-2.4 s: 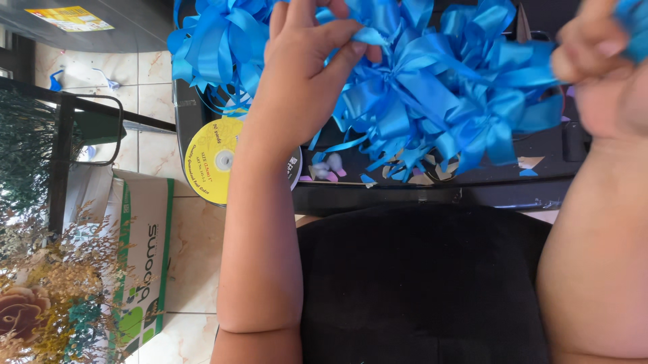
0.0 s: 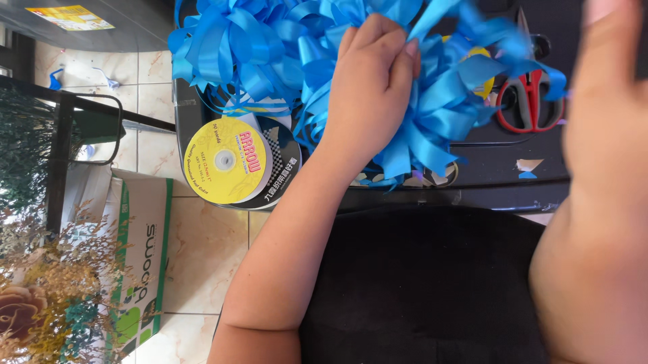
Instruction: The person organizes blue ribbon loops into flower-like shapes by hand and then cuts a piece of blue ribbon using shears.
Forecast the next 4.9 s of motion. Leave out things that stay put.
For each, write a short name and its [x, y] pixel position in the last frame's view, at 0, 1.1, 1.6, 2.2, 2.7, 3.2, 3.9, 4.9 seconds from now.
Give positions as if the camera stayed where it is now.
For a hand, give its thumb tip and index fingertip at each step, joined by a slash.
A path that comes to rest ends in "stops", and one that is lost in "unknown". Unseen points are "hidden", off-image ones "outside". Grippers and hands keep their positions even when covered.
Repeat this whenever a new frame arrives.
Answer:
bunch of blue ribbon bows: [420, 101] [400, 132] [409, 132] [411, 122] [416, 133] [420, 120] [416, 107] [420, 91]
left hand: [409, 45]/[409, 79] [410, 29]/[414, 66] [397, 43]/[400, 68] [409, 77]/[408, 77] [414, 85]/[412, 82] [414, 87]/[419, 77] [164, 25]/[209, 31] [414, 51]/[427, 70]
right hand: [569, 12]/[577, 8] [398, 92]/[407, 76] [420, 65]/[422, 65] [431, 61]/[437, 70] [428, 80]/[425, 85] [439, 79]/[435, 75] [440, 68]/[444, 72] [436, 76]/[434, 72]

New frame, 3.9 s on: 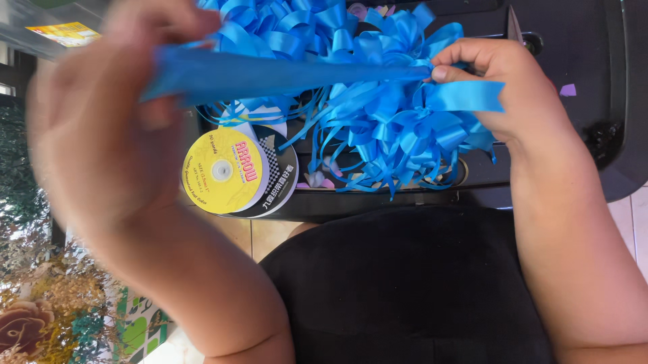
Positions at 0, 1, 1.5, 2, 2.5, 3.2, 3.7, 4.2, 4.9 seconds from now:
bunch of blue ribbon bows: [405, 113] [410, 96] [421, 91] [424, 91] [422, 98] [416, 105] [412, 118] [411, 112] [413, 117]
left hand: [150, 50]/[196, 51] [400, 58]/[415, 76] [397, 62]/[399, 97] [402, 65]/[426, 72] [409, 70]/[404, 98] [399, 80]/[394, 94] [401, 95]/[407, 107] [400, 93]/[406, 88] [409, 96]/[409, 99]
right hand: [430, 73]/[435, 76] [426, 81]/[424, 77] [478, 47]/[470, 45] [482, 52]/[476, 55] [467, 54]/[460, 59] [425, 80]/[438, 47] [424, 88]/[410, 86] [429, 75]/[428, 69] [422, 86]/[441, 65]

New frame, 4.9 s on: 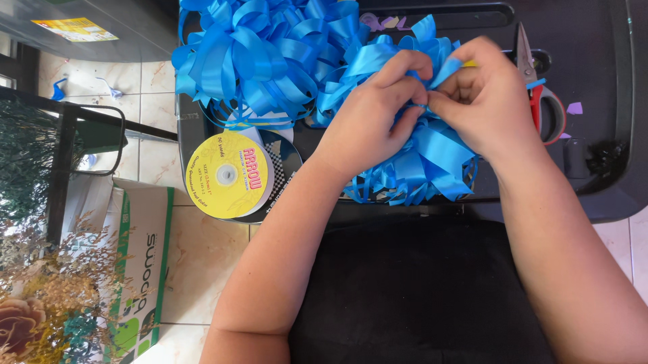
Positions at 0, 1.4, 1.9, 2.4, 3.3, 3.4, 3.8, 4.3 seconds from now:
bunch of blue ribbon bows: [417, 126] [420, 125] [418, 120] [420, 115] [453, 101] [459, 91] [456, 82] [436, 92]
left hand: [414, 106]/[414, 109] [419, 107]/[409, 108] [378, 122]/[391, 114] [385, 116]/[388, 114] [410, 158]/[441, 128] [436, 195]/[475, 157] [446, 133]/[461, 120] [403, 98]/[400, 97]
right hand: [426, 96]/[447, 76] [430, 102]/[426, 92] [455, 101]/[453, 100] [465, 103]/[459, 105] [495, 86]/[486, 86] [519, 65]/[508, 62] [538, 49]/[519, 47] [501, 74]/[482, 90]

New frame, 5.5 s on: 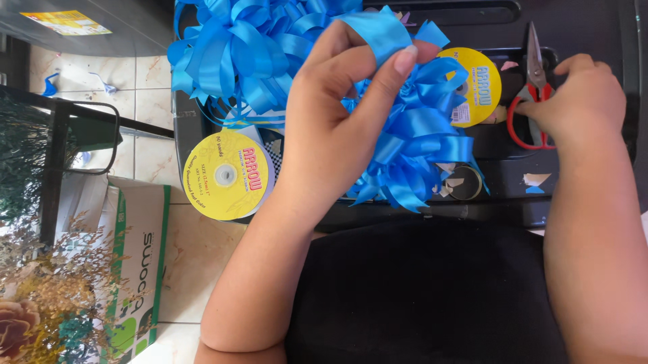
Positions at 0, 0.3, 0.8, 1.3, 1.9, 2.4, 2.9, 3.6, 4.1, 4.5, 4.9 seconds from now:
bunch of blue ribbon bows: [410, 126] [377, 126] [374, 126] [358, 125] [345, 131] [360, 132] [359, 127] [365, 131] outside stops
red-handled shears: [537, 91] [568, 70] [557, 46] [527, 68] [451, 136] [436, 135] [440, 131] [432, 132] [511, 71] [481, 81] [601, 41]
strip of blue ribbon: [383, 32] [341, 24] [336, 26] [315, 23] [309, 24] [342, 30] [333, 28] [349, 33] [329, 31] outside [459, 77]
left hand: [410, 58]/[427, 71] [366, 43]/[325, 100] [365, 43]/[320, 95] [340, 34]/[296, 92] [331, 30]/[292, 91] [364, 47]/[333, 100] [355, 41]/[320, 96] [374, 51]/[344, 103] [357, 49]/[317, 100] outside/[339, 49] outside
right hand: [519, 108]/[556, 78] [566, 71]/[573, 52] [578, 46]/[534, 30] [532, 128]/[501, 52] [452, 230]/[455, 114] [437, 183]/[442, 114] [457, 167]/[448, 111] [425, 182]/[443, 104] [501, 96]/[528, 102] [476, 99]/[484, 83] [425, 176]/[391, 118]

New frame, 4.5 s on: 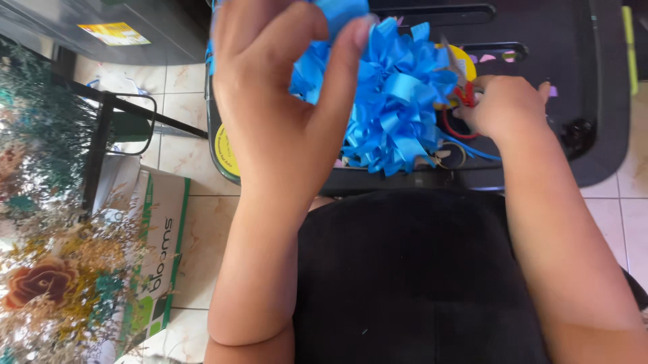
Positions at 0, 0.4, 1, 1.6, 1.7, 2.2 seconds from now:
red-handled shears: [461, 91] [481, 54] stops
strip of blue ribbon: [342, 12] [417, 81] [387, 80] outside outside [504, 112]
left hand: [364, 22]/[330, 60] [413, 30]/[444, 25] [212, 100]/[231, 106] [511, 57]/[453, 127] [532, 116]/[477, 177] [341, 99]/[335, 101]
right hand: [459, 108]/[467, 94] [404, 163]/[375, 115] [561, 24]/[541, 63] outside outside [531, 104]/[566, 58]

